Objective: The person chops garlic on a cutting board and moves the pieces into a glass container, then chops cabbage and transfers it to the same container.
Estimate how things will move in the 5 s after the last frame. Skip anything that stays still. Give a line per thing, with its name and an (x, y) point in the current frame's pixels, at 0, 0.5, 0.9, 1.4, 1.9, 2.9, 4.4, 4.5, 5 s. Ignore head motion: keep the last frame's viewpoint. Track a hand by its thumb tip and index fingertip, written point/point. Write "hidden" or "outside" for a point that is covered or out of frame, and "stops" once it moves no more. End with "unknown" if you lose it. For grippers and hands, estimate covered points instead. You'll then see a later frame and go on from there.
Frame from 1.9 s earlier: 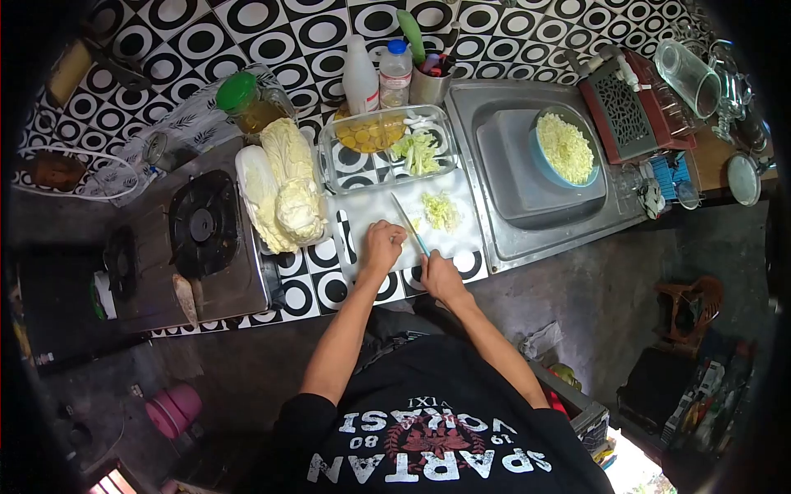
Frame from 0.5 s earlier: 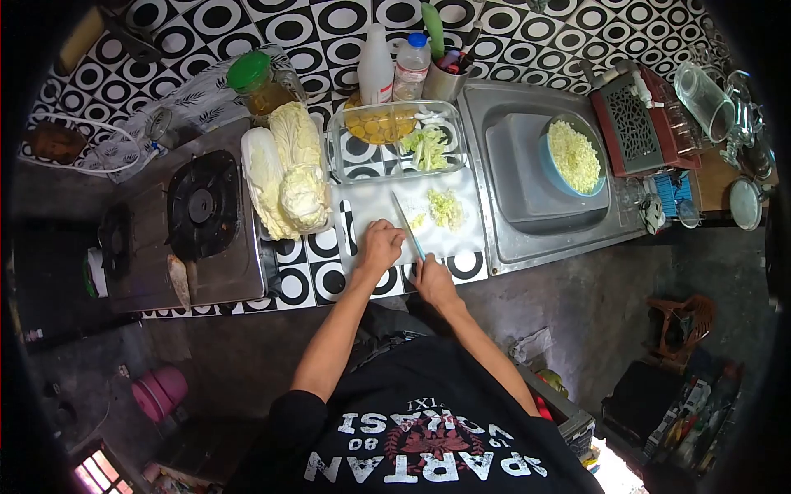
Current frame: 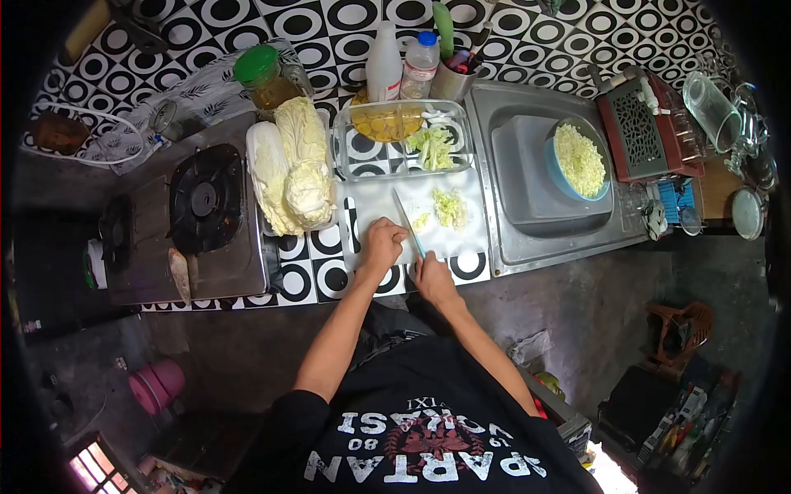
knife with light blue handle: (409, 225) (408, 226) (407, 232) (406, 231) (392, 246) (489, 224) (427, 245) (423, 233) (414, 228)
left hand: (401, 237)/(405, 233) (397, 237)/(402, 235) (395, 237)/(401, 235) (380, 258)/(383, 246) (326, 290)/(329, 276) (435, 161)/(425, 152) (389, 241)/(394, 237) stops
right hand: (419, 259)/(426, 266) (417, 256)/(426, 264) (417, 265)/(425, 272) (414, 265)/(422, 272) (402, 281)/(415, 286) (495, 256)/(492, 266) (439, 279)/(446, 285) (435, 266)/(443, 275) (426, 262)/(436, 269)

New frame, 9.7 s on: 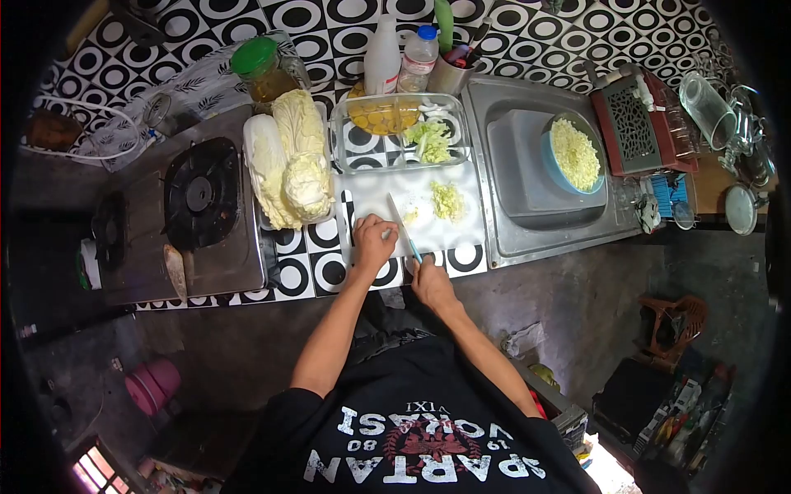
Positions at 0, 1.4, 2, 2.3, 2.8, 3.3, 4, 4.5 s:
knife with light blue handle: (405, 230) (410, 229) (480, 212) (476, 206) (464, 215) (475, 220) (429, 234) (414, 217)
pale cabbage strip: hidden hidden hidden hidden hidden (423, 131) (399, 224) (398, 228)
left hand: (394, 232)/(395, 229) (394, 234)/(393, 229) (420, 167)/(418, 159) (428, 157)/(421, 147) (423, 157)/(414, 146) (428, 139)/(419, 130) (393, 232)/(387, 220) (390, 233)/(390, 229)
right hand: (415, 263)/(425, 270) (421, 261)/(427, 266) (482, 250)/(481, 256) (487, 241)/(484, 253) (481, 242)/(484, 253) (488, 247)/(485, 257) (445, 265)/(451, 277) (429, 250)/(438, 259)

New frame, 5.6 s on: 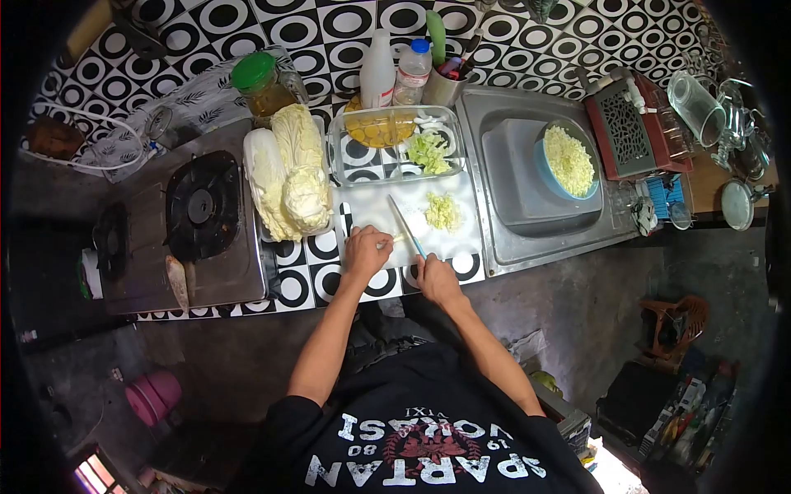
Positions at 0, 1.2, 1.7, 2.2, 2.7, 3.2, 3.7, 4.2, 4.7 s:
knife with light blue handle: (408, 228) (403, 239) (400, 234) (398, 232) (392, 229) (389, 229) (391, 231) (392, 238) (391, 240)
right hand: (420, 258)/(429, 267) (411, 270)/(421, 279) (410, 265)/(417, 275) (406, 264)/(416, 273) (402, 260)/(413, 268) (401, 259)/(412, 268) (403, 260)/(413, 269) (402, 268)/(413, 278) (403, 269)/(412, 280)

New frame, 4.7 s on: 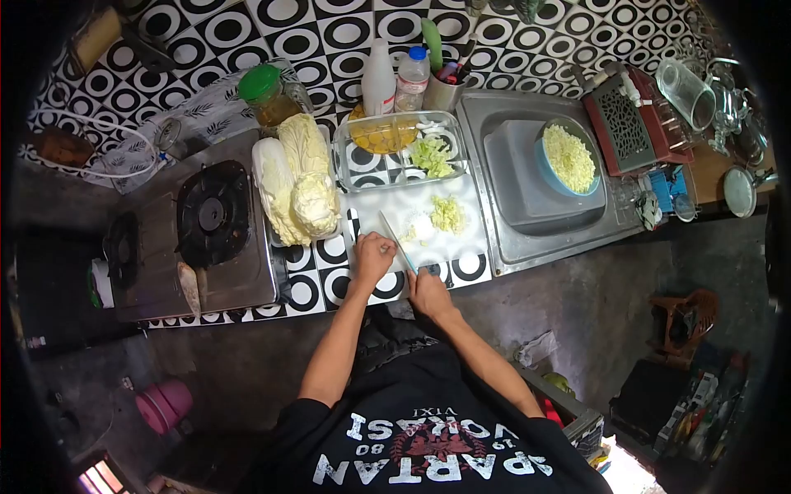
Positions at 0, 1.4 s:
knife with light blue handle: (398, 243) (489, 220)
left hand: (392, 248)/(392, 245) (426, 172)/(427, 162)
right hand: (410, 271)/(420, 282) (504, 252)/(499, 258)

